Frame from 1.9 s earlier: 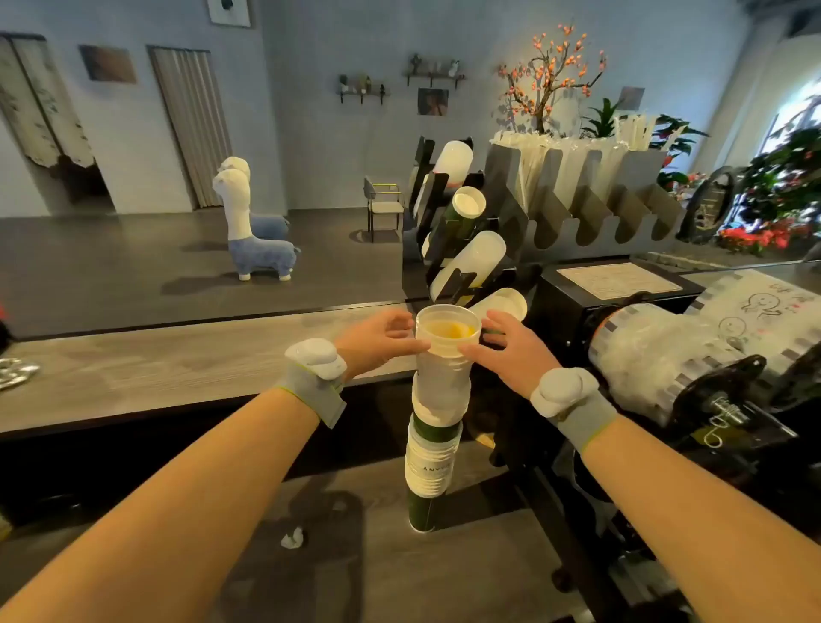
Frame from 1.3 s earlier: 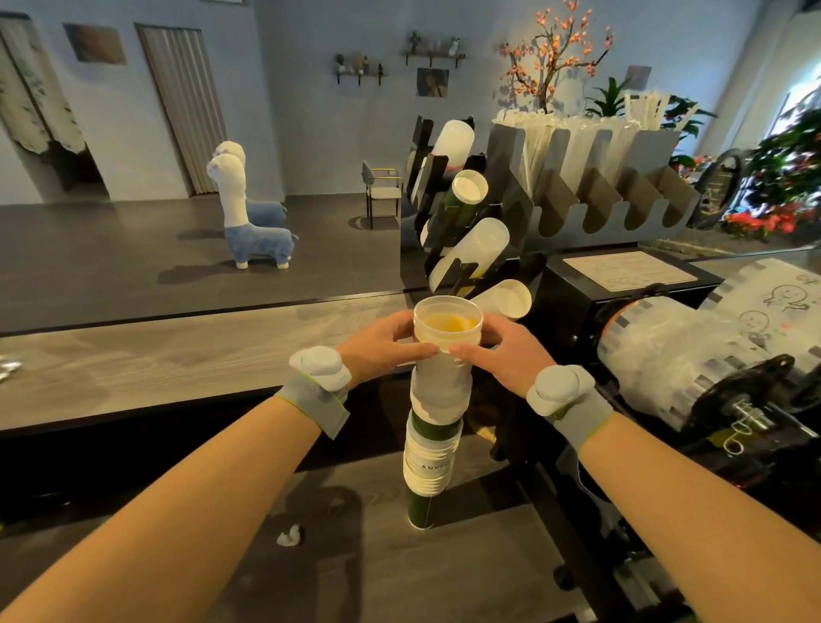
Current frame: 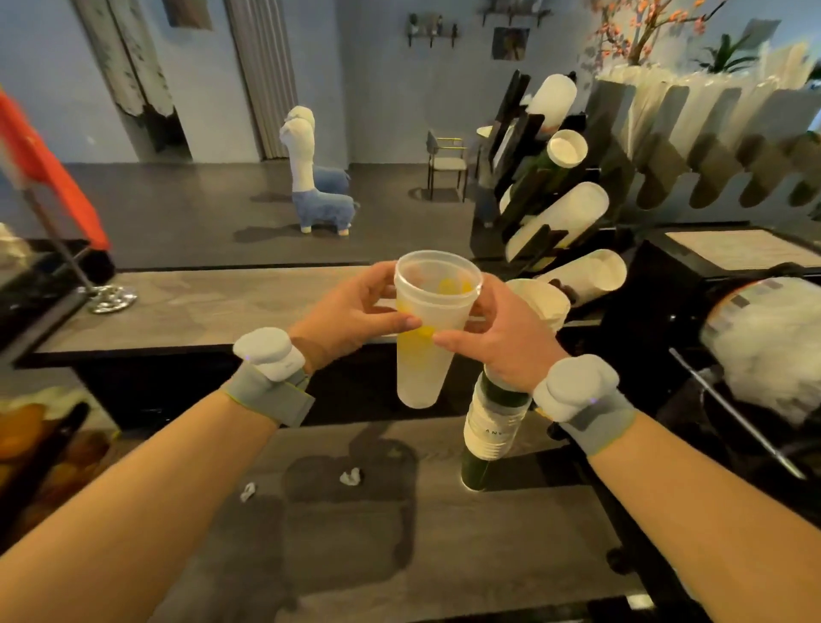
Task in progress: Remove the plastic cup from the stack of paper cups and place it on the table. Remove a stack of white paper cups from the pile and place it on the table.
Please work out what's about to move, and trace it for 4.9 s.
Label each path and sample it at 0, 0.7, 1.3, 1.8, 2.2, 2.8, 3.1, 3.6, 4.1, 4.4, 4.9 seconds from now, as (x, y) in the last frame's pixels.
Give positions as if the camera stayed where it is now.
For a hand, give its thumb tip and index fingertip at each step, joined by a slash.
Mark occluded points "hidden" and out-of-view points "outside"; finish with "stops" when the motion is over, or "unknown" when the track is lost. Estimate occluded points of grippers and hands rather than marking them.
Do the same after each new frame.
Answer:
frosted plastic cup with yellow print: (430, 328) (409, 436) (405, 458) stops
stack of white paper cups: (539, 311) (539, 311) (539, 311) (539, 311) (539, 311) (533, 327) (540, 302) (483, 249) (343, 386) (316, 443) (317, 471)
left hand: (424, 316)/(421, 269) (407, 459)/(400, 415) (410, 485)/(392, 437) (388, 440)/(380, 405) (495, 350)/(473, 312) (522, 334)/(507, 300) (534, 311)/(512, 269) (464, 255)/(454, 222) (341, 404)/(339, 358) (314, 471)/(309, 422) (313, 504)/(310, 456)
right hand: (431, 330)/(450, 274) (407, 459)/(418, 420) (407, 488)/(417, 446) (468, 480)/(479, 459) (537, 351)/(582, 321) (525, 341)/(550, 305) (531, 314)/(561, 276) (476, 246)/(505, 208) (344, 401)/(366, 353) (317, 470)/(336, 420) (320, 504)/(338, 457)

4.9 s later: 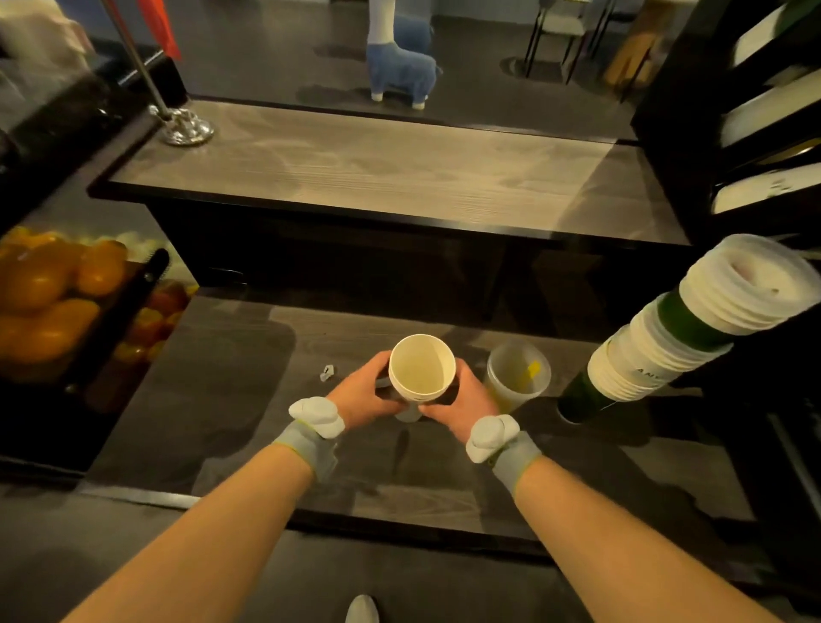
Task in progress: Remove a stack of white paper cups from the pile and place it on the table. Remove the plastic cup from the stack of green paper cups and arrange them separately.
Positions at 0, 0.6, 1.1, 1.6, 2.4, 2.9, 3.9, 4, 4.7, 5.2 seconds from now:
plastic cup with colorful print: (762, 277) (762, 277) (762, 277) (762, 277) (759, 269) (783, 230) outside outside outside (783, 160)
stack of green paper cups: (706, 316) (706, 316) (706, 316) (706, 316) (713, 317) (732, 295) (768, 278) (786, 262) (725, 267) (581, 332)
left hand: (408, 407)/(405, 355) (409, 402)/(400, 346) (484, 299)/(470, 247) (707, 309)/(679, 248) (739, 318)/(736, 243) (764, 289)/(750, 218) outside/(783, 171) outside/(807, 145) (804, 233)/(790, 92) (615, 336)/(614, 224)
right hand: (418, 409)/(438, 363) (430, 403)/(451, 362) (523, 300)/(538, 252) (807, 262)/outside (747, 311)/(783, 267) (788, 273)/outside outside outside outside outside

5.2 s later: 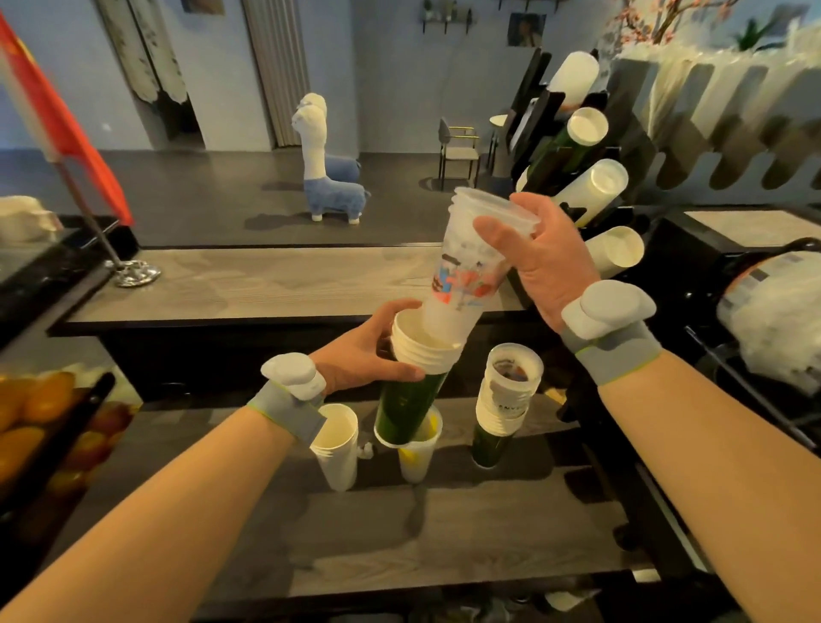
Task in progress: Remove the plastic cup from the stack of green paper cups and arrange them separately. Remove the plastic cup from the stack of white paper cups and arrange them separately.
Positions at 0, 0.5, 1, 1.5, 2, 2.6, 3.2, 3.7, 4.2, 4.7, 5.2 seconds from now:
plastic cup with colorful print: (472, 266) (450, 374) (391, 491) (373, 496) (368, 494) (377, 501) stops
stack of green paper cups: (414, 376) (333, 337) (268, 357) (264, 422) (273, 439) (273, 432) stops
plastic cup with colorful print: (513, 369) (513, 369) (513, 369) (513, 369) (513, 369) (513, 369) (513, 369) (517, 369) (516, 366) (516, 352) (522, 341)
stack of white paper cups: (504, 399) (504, 399) (504, 399) (504, 399) (504, 399) (504, 399) (504, 399) (507, 399) (507, 399) (506, 390) (511, 383)
left hand: (425, 374)/(421, 306) (341, 337)/(312, 281) (277, 364)/(237, 317) (274, 435)/(247, 394) (283, 458)/(258, 413) (274, 418)/(244, 377) (484, 382)/(467, 340) (506, 402)/(499, 362) (509, 400)/(503, 359) (513, 395)/(500, 350) (523, 383)/(510, 338)
right hand: (478, 219)/(510, 195) (435, 353)/(468, 304) (368, 508)/(397, 442) (352, 517)/(382, 451) (346, 518)/(374, 454) (347, 476)/(376, 420) (504, 385)/(549, 340) (511, 394)/(534, 354) (508, 389)/(530, 351) (509, 375)/(532, 338) (517, 364)/(540, 327)

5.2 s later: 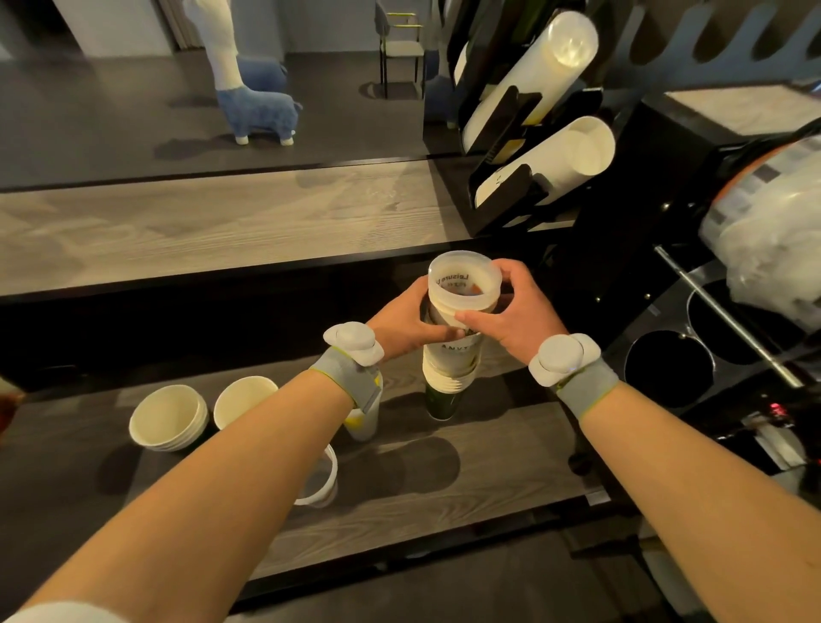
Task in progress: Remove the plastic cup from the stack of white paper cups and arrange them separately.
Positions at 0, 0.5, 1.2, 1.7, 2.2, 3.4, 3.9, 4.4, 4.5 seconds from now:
plastic cup with colorful print: (463, 284) (472, 265) (473, 243) (475, 230) (453, 148) (342, 197) (293, 417) (292, 458) (300, 464)
stack of white paper cups: (455, 333) (460, 328) (462, 320) (460, 307) (434, 253) (154, 287) (103, 312) (139, 336) (136, 340)
left hand: (466, 336)/(451, 280) (468, 334)/(449, 258) (475, 313)/(451, 238) (477, 300)/(453, 225) (451, 224)/(427, 151) (158, 258)/(125, 194) (110, 280)/(69, 222) (148, 308)/(119, 254) (148, 311)/(119, 258)
right hand: (458, 314)/(485, 264) (466, 297)/(496, 245) (464, 274)/(499, 214) (466, 265)/(499, 203) (444, 174)/(477, 116) (318, 136)/(373, 116) (268, 417)/(289, 340) (278, 498)/(290, 405) (289, 504)/(299, 414)

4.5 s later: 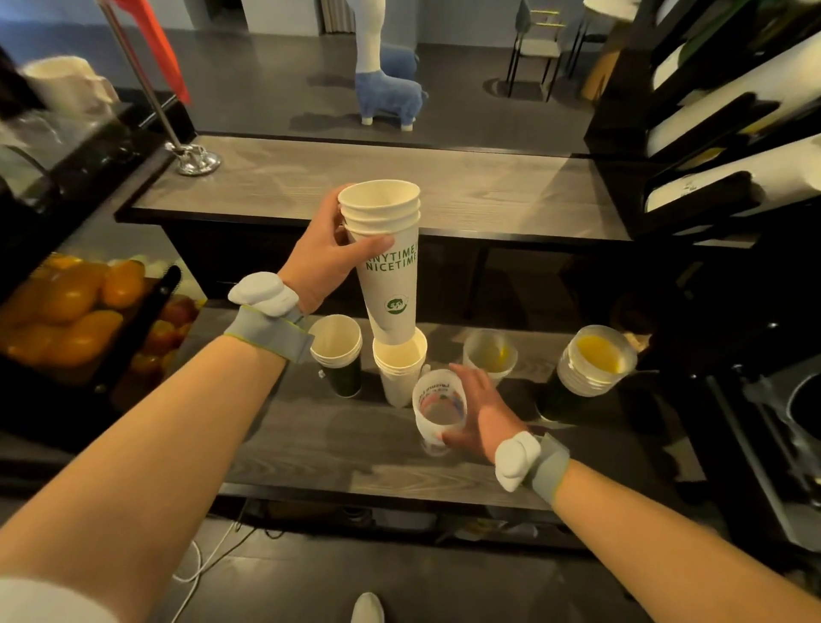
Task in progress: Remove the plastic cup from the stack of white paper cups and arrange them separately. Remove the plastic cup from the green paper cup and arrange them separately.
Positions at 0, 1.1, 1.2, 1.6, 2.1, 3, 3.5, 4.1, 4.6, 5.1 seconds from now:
stack of white paper cups: (386, 259) (399, 342) (400, 340) (409, 337) stops
frosted plastic cup with yellow print: (600, 355) (600, 355) (600, 355) (600, 355) (603, 354) (634, 289) (540, 278) (505, 314) (491, 350) (488, 350)
stack of green paper cups: (572, 385) (572, 385) (572, 385) (572, 385) (572, 385) (572, 385) (572, 385) (572, 385) (572, 385) (584, 366)
left hand: (393, 240)/(370, 195) (397, 357)/(391, 307) (398, 356)/(391, 301) (488, 309)/(484, 267) (593, 375)/(595, 339) (629, 293)/(622, 243) (546, 270)/(539, 229) (504, 322)/(503, 271) (476, 369)/(486, 317) (591, 371)/(578, 325)
right hand: (434, 433)/(449, 361) (398, 335)/(409, 319) (399, 336)/(410, 317) (534, 272)/(550, 257) (594, 385)/(626, 334) (635, 290)/(654, 258) (541, 283)/(558, 247) (500, 332)/(517, 286) (493, 366)/(513, 314) (574, 376)/(605, 324)

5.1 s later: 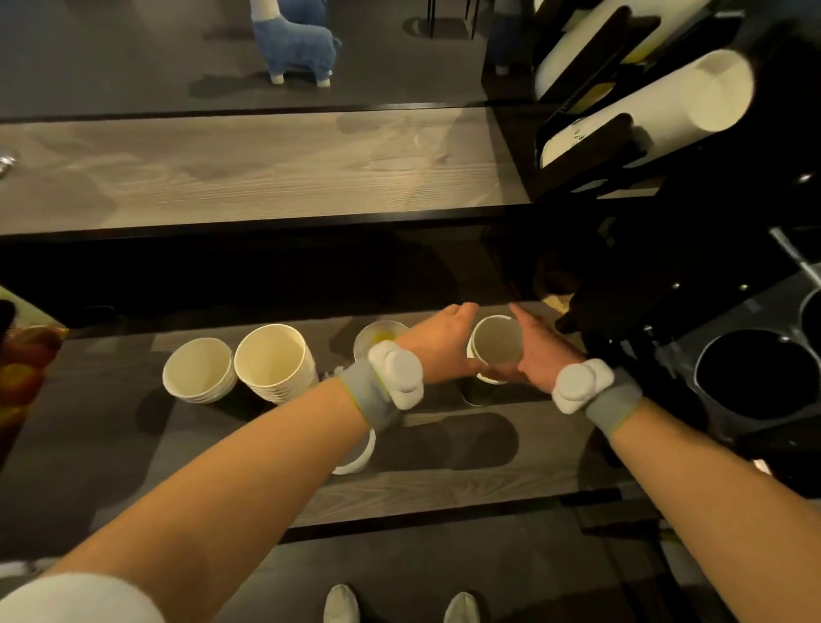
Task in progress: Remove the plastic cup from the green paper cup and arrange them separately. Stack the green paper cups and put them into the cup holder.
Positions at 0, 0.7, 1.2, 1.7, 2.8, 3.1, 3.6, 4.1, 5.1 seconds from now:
stack of green paper cups: (205, 372) (205, 372) (205, 372) (205, 372) (207, 399) (128, 345) (155, 197) (434, 155) outside
stack of green paper cups: (494, 353) (499, 360) (381, 246) (101, 278) (201, 359) (140, 300) (136, 87) outside outside
left hand: (492, 367)/(478, 312) (510, 389)/(484, 334) (393, 288)/(370, 182) (131, 311)/(107, 229) (220, 405)/(215, 365) (172, 357)/(148, 298) (147, 176)/(138, 95) (403, 44)/outside outside
right hand: (479, 372)/(511, 304) (501, 356)/(520, 288) (352, 232)/(381, 113) (52, 292)/(85, 183) (172, 387)/(193, 318) (99, 342)/(134, 262) (166, 250)/(229, 155) (415, 261)/(459, 201) unknown

